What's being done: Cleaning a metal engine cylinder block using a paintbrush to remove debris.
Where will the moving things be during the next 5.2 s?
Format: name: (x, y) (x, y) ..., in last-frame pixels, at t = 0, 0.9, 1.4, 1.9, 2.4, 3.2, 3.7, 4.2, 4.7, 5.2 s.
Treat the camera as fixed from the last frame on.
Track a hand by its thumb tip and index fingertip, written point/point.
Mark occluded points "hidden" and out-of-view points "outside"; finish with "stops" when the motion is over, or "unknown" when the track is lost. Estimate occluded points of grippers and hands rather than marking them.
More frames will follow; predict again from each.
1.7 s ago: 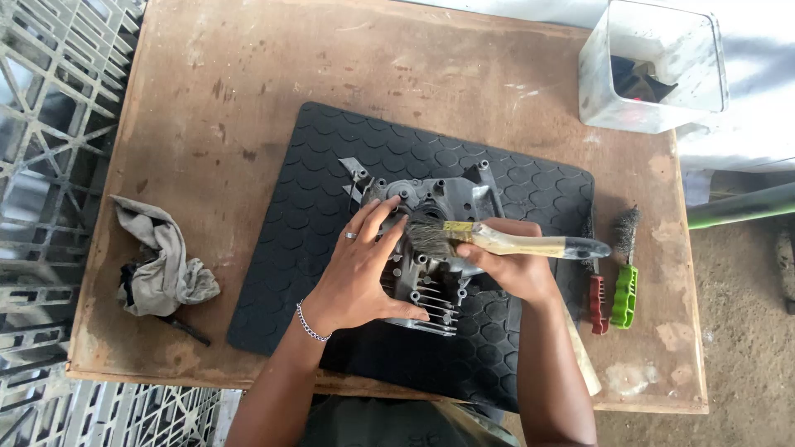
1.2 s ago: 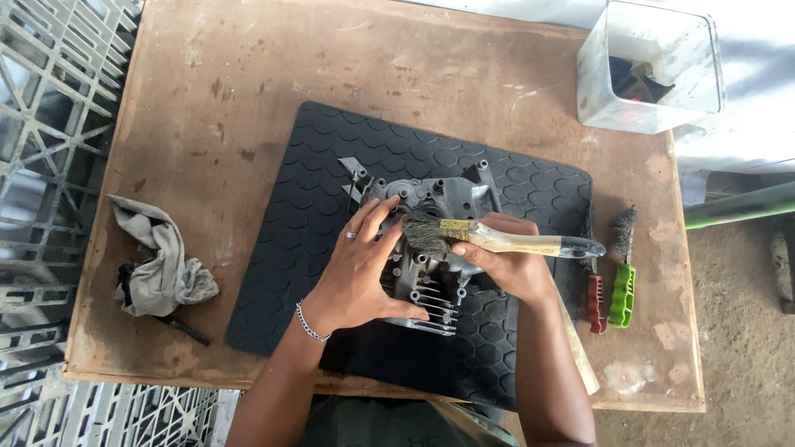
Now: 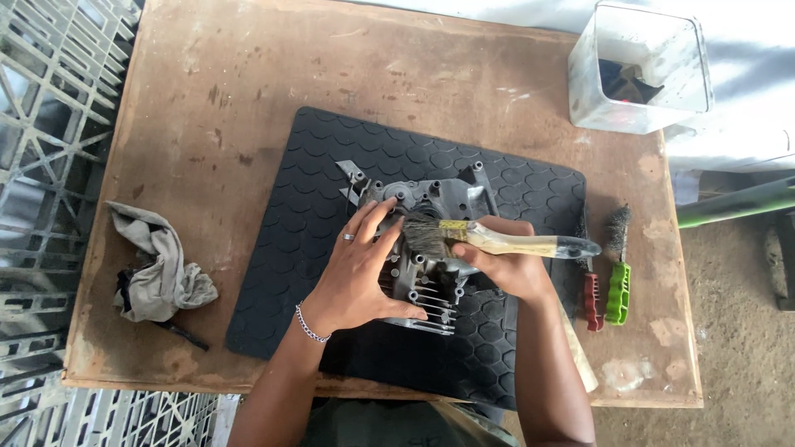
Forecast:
right hand: (456, 252)/(465, 250) (464, 246)/(481, 256) (468, 243)/(476, 254) (465, 250)/(477, 259) (467, 250)/(468, 248) (470, 251)/(482, 259) (471, 247)/(484, 258) (470, 250)/(480, 258) (471, 254)/(483, 259) (467, 248)/(474, 252)

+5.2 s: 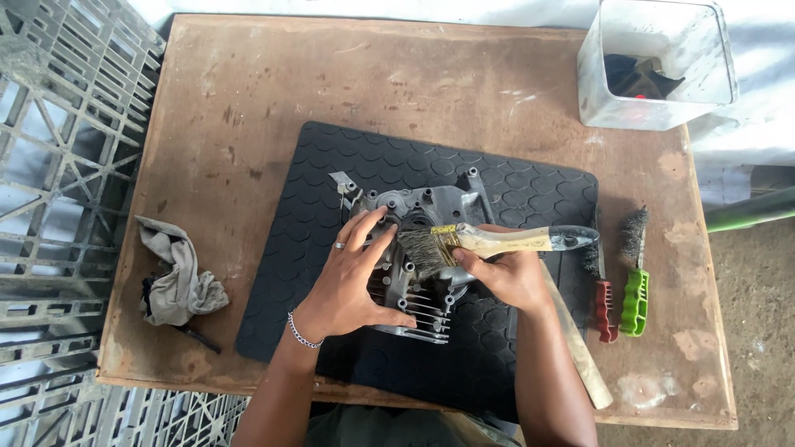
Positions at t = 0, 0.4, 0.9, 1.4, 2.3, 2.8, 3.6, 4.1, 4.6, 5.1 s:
wooden-handled paintbrush: (492, 243) (496, 244) (497, 252) (494, 244) (501, 245) (503, 250) (501, 259) (504, 246) (504, 262) (509, 248)
right hand: (454, 257)/(461, 261) (455, 250)/(460, 214) (460, 263)/(459, 233) (450, 246)/(459, 214) (455, 248)/(468, 202) (463, 250)/(459, 230) (460, 261)/(461, 236) (468, 253)/(479, 212) (473, 273)/(467, 248) (470, 256)/(481, 211)

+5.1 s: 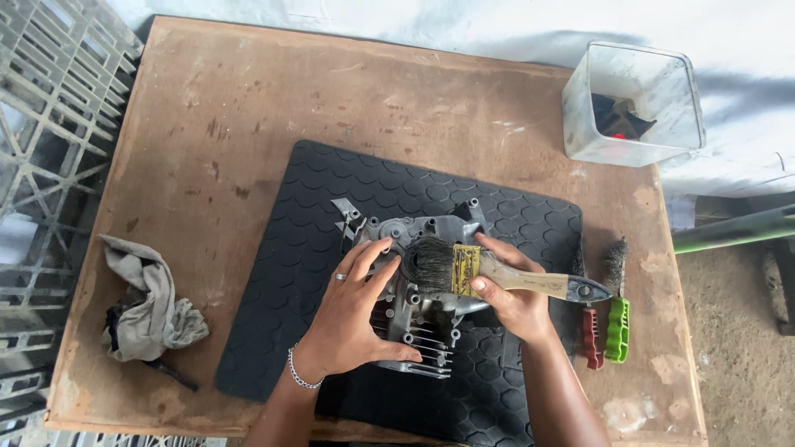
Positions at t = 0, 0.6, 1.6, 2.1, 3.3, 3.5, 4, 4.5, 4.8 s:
wooden-handled paintbrush: (509, 277) (511, 299) (505, 282) (514, 259) (517, 255) (512, 266) (517, 255) (512, 263) (510, 273)
right hand: (472, 284)/(481, 240) (482, 309)/(479, 299) (466, 291)/(459, 262) (481, 267)/(471, 235) (481, 253)/(476, 225) (475, 271)/(468, 247) (481, 251)/(475, 226) (476, 268)/(466, 238) (470, 285)/(454, 252)

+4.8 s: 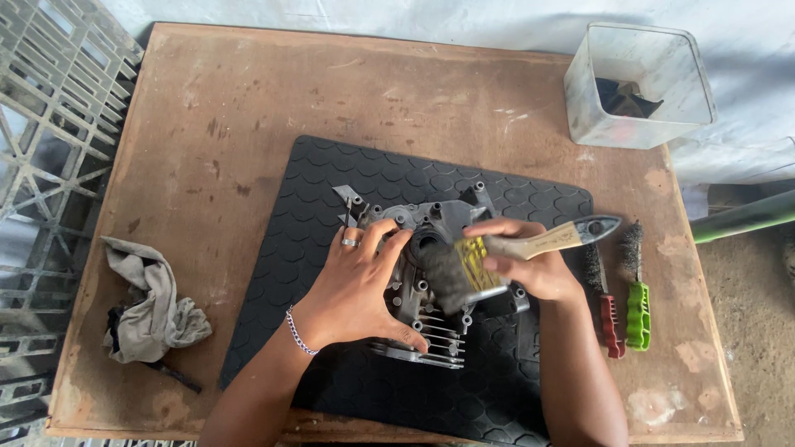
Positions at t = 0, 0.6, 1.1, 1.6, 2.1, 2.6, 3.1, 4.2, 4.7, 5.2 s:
right hand: (477, 263)/(459, 231) (484, 253)/(465, 226) (488, 254)/(470, 227) (468, 266)/(465, 222) (476, 263)/(468, 237) (476, 284)/(467, 258) (469, 254)/(472, 225) (476, 264)/(470, 241) (470, 253)/(469, 223) (479, 271)/(471, 243)

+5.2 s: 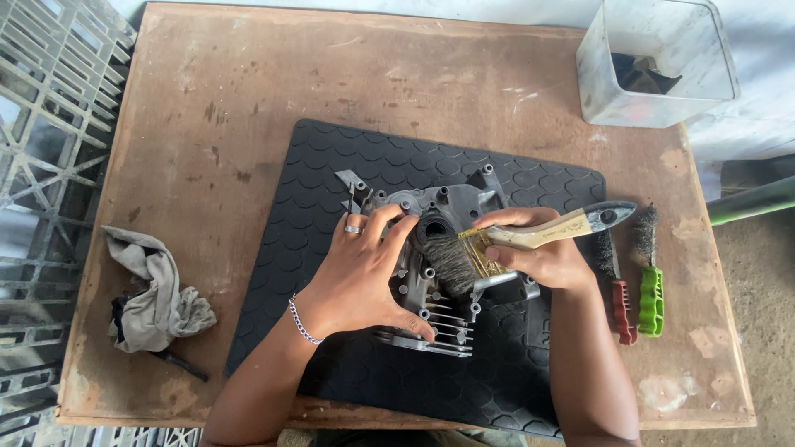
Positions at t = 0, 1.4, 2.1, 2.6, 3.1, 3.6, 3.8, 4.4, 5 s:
left hand: (434, 340)/(414, 221) (434, 340)/(413, 220) (433, 339)/(414, 220) (434, 337)/(413, 219) (434, 338)/(413, 220) (434, 337)/(414, 220) (434, 339)/(414, 220) (434, 340)/(414, 219) (431, 360)/(413, 225)
right hand: (487, 259)/(479, 230) (496, 241)/(492, 192) (485, 264)/(476, 238) (479, 254)/(477, 220) (482, 245)/(486, 205) (484, 262)/(478, 231) (486, 249)/(480, 216) (485, 260)/(479, 228) (487, 242)/(487, 206)

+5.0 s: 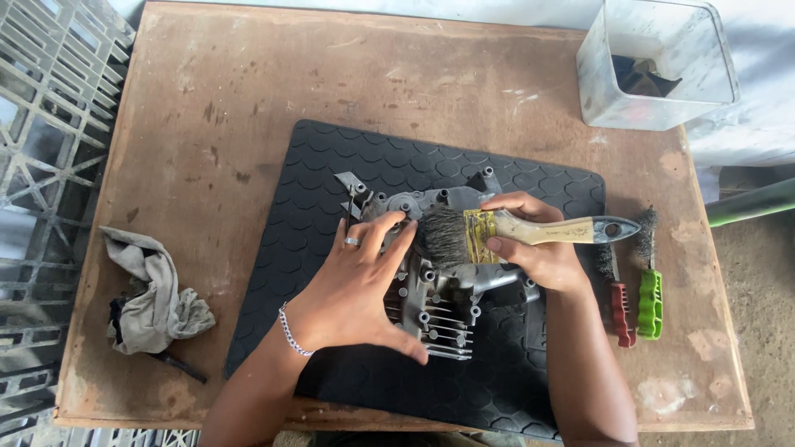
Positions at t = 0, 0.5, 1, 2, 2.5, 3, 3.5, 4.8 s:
wooden-handled paintbrush: (525, 232) (528, 234) (529, 241) (562, 245) (581, 250) (543, 232) (565, 234) (537, 155)
metal engine cylinder block: (439, 263) (439, 263) (440, 260) (453, 249) (498, 234) (471, 218) (501, 236) (481, 267)
left hand: (429, 362)/(411, 227) (406, 356)/(413, 242) (432, 355)/(394, 279) (427, 295)/(450, 296) (504, 293)/(524, 287) (483, 270)/(511, 268) (533, 299)/(551, 295) (491, 213)/(470, 143)
right hand: (485, 244)/(485, 208) (492, 246)/(486, 211) (492, 254)/(486, 219) (540, 245)/(534, 212) (584, 249)/(574, 221) (551, 230)/(536, 204) (568, 230)/(547, 207) (492, 186)/(476, 157)

